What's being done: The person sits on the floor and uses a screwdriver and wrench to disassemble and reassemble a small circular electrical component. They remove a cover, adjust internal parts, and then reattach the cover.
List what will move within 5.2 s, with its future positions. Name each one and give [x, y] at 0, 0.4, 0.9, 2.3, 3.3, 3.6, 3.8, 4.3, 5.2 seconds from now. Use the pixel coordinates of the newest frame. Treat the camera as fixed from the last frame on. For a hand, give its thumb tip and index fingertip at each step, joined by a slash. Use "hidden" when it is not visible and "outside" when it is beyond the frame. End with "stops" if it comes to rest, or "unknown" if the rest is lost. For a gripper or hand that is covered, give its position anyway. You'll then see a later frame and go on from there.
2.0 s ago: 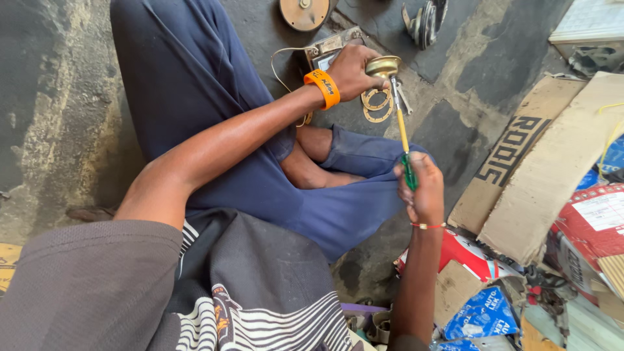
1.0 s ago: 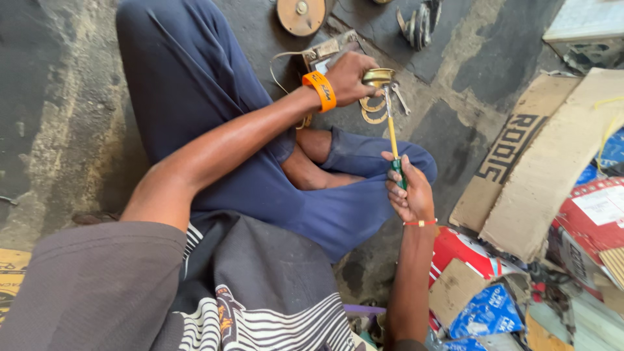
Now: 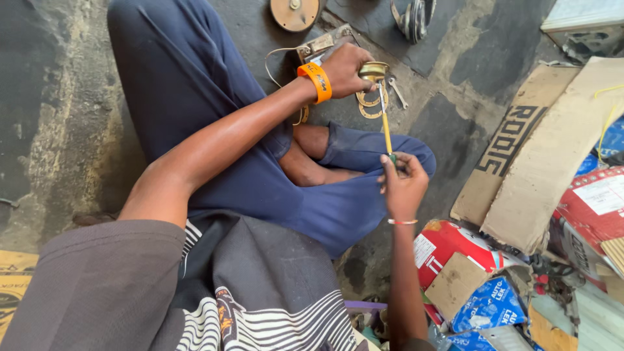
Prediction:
round brass horn housing: [372, 71] [372, 69] [388, 87] [369, 66] [366, 66] [366, 66] [366, 71] [362, 96] [349, 136]
green-handled screwdriver: [387, 135] [382, 133] [383, 162] [401, 130] [404, 125] [399, 123] [397, 127] [390, 153] [376, 190]
left hand: [374, 88]/[373, 77] [374, 87]/[377, 73] [379, 96]/[396, 88] [375, 78]/[374, 70] [372, 82]/[365, 71] [371, 83]/[365, 73] [371, 86]/[367, 72] [366, 108]/[363, 102] [351, 149]/[343, 136]
right hand: [385, 158]/[389, 158] [390, 156]/[373, 156] [389, 174]/[375, 172] [406, 154]/[417, 142] [411, 147]/[416, 133] [405, 149]/[409, 133] [405, 151]/[408, 138] [404, 174]/[398, 165] [390, 210]/[382, 210]

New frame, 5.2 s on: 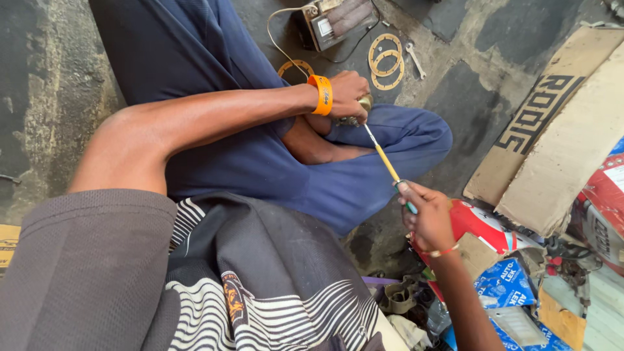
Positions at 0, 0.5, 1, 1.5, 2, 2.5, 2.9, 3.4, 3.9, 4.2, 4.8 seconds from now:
round brass horn housing: [361, 105] [360, 107] [360, 107] [361, 111] [360, 106] [362, 108] [363, 106] [373, 91] [416, 37] stops
green-handled screwdriver: [388, 166] [388, 166] [380, 168] [378, 173] [383, 164] [386, 168] [384, 165] [393, 156] [381, 81] [375, 68] [375, 68]
left hand: [363, 121]/[354, 106] [363, 122]/[359, 113] [361, 123]/[355, 110] [361, 126]/[358, 112] [363, 122]/[357, 112] [364, 122]/[358, 110] [364, 121]/[357, 108] [373, 104]/[371, 92] [403, 44]/[443, 4] [401, 52]/[439, 4] [397, 51]/[438, 5]
right hand: [403, 187]/[394, 187] [398, 195]/[406, 178] [388, 189]/[379, 188] [382, 196]/[391, 191] [390, 183]/[397, 177] [390, 191]/[398, 186] [387, 189]/[397, 177] [403, 176]/[389, 175] [380, 68]/[393, 67] [372, 66]/[387, 67] [373, 71]/[388, 60]

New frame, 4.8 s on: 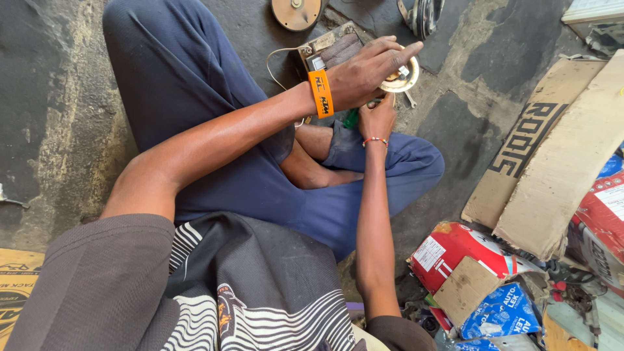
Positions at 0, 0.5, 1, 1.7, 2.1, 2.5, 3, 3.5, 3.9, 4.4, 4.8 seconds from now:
round brass horn housing: [400, 71] [401, 71] [392, 84] [398, 85] [389, 82] [383, 81] outside [364, 0] [374, 1] [367, 19] [369, 21]
left hand: [387, 82]/[419, 43] [389, 83]/[420, 41] [380, 95]/[415, 62] [386, 69]/[388, 54] [390, 86]/[385, 65] [387, 88]/[387, 61] [360, 5]/outside [358, 10]/outside outside [363, 22]/outside [363, 23]/[371, 1]
right hand: [368, 98]/[381, 89] [371, 95]/[381, 89] [409, 99]/[396, 78] [403, 99]/[408, 76] [391, 95]/[398, 80] [382, 97]/[386, 81] [383, 86]/[381, 83] [382, 68]/[383, 63] [373, 81]/[377, 75] [391, 58]/[393, 56] [370, 41]/[373, 40]

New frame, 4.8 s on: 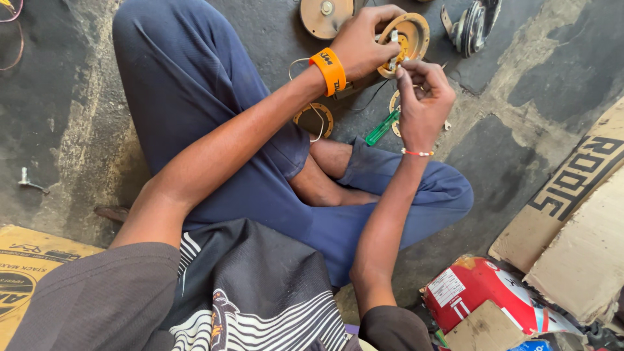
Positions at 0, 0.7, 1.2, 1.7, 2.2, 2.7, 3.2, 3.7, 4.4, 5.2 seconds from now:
round brass horn housing: [404, 44] [407, 42] [406, 42] [405, 44] [409, 44] [408, 46] [407, 45] [406, 45] [386, 19] [396, 35]
small silver wrench: [447, 124] [447, 124] [447, 124] [447, 124] [447, 124] [447, 124] [447, 124] [447, 124] [447, 124] [450, 104]
left hand: [396, 46]/[407, 23] [403, 48]/[410, 19] [403, 48]/[407, 18] [403, 48]/[408, 19] [405, 50]/[410, 21] [405, 50]/[409, 23] [406, 50]/[410, 23] [403, 49]/[410, 22] [376, 11]/[369, 14] [401, 26]/[405, 23]
right hand: [401, 69]/[405, 67] [400, 66]/[402, 66] [400, 67]/[404, 63] [402, 71]/[407, 63] [401, 69]/[404, 67] [398, 68]/[403, 70] [400, 68]/[404, 70] [396, 68]/[401, 68] [452, 99]/[455, 97] [451, 106]/[452, 105]

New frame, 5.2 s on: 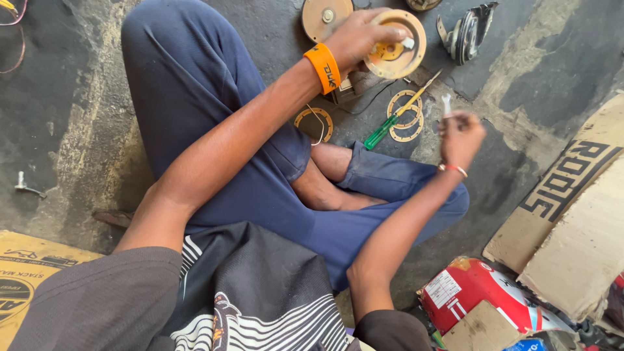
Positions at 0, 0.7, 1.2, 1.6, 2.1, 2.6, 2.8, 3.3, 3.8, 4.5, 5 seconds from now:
round brass horn housing: [395, 45] [388, 89] [392, 85] [400, 63] [404, 60] [397, 79] [396, 87] [406, 82] [405, 83] [409, 81] [415, 71]
small silver wrench: [448, 111] [459, 87] [452, 91] [444, 81] [460, 68] [497, 67] [472, 66] [484, 64] [480, 63] [478, 66] [460, 69]
left hand: [399, 36]/[404, 33] [406, 52]/[401, 75] [399, 54]/[404, 67] [396, 31]/[411, 43] [402, 30]/[423, 30] [410, 42]/[428, 58] [412, 52]/[427, 69] [393, 81]/[406, 68] [395, 85]/[396, 64] [406, 77]/[405, 67] [405, 68]/[405, 58]
right hand: [449, 113]/[450, 112] [426, 88]/[429, 83] [414, 90]/[415, 85] [399, 82]/[401, 75] [416, 82]/[417, 74] [437, 83]/[431, 83] [429, 81]/[425, 81] [434, 80]/[431, 80] [433, 82]/[432, 82] [434, 83]/[431, 83] [413, 87]/[410, 89]

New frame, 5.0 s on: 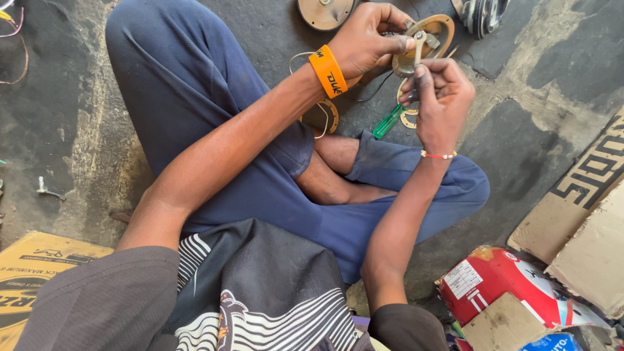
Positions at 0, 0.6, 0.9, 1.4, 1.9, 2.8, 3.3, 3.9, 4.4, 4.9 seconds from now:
round brass horn housing: [424, 46] [431, 45] [421, 58] [409, 76] [412, 76] [416, 53] [408, 66] [433, 40] [411, 52] [414, 56]
small silver wrench: [417, 62] [428, 72] [443, 73] [445, 74] [437, 80] [444, 72] [432, 72] [405, 67] [431, 66] [422, 66]
left hand: [411, 44]/[412, 32] [414, 41]/[416, 32] [417, 33]/[416, 41] [424, 43]/[413, 62] [415, 48]/[412, 58] [416, 23]/[418, 33] [420, 36]/[414, 50] [415, 26]/[415, 22] [416, 15]/[416, 35] [414, 26]/[413, 40]
right hand: [421, 65]/[418, 68] [431, 76]/[427, 75] [451, 66]/[444, 71] [451, 67]/[447, 72] [441, 76]/[434, 83] [446, 68]/[436, 73] [437, 70]/[425, 80] [416, 57]/[397, 70] [434, 63]/[426, 67] [427, 63]/[415, 69]

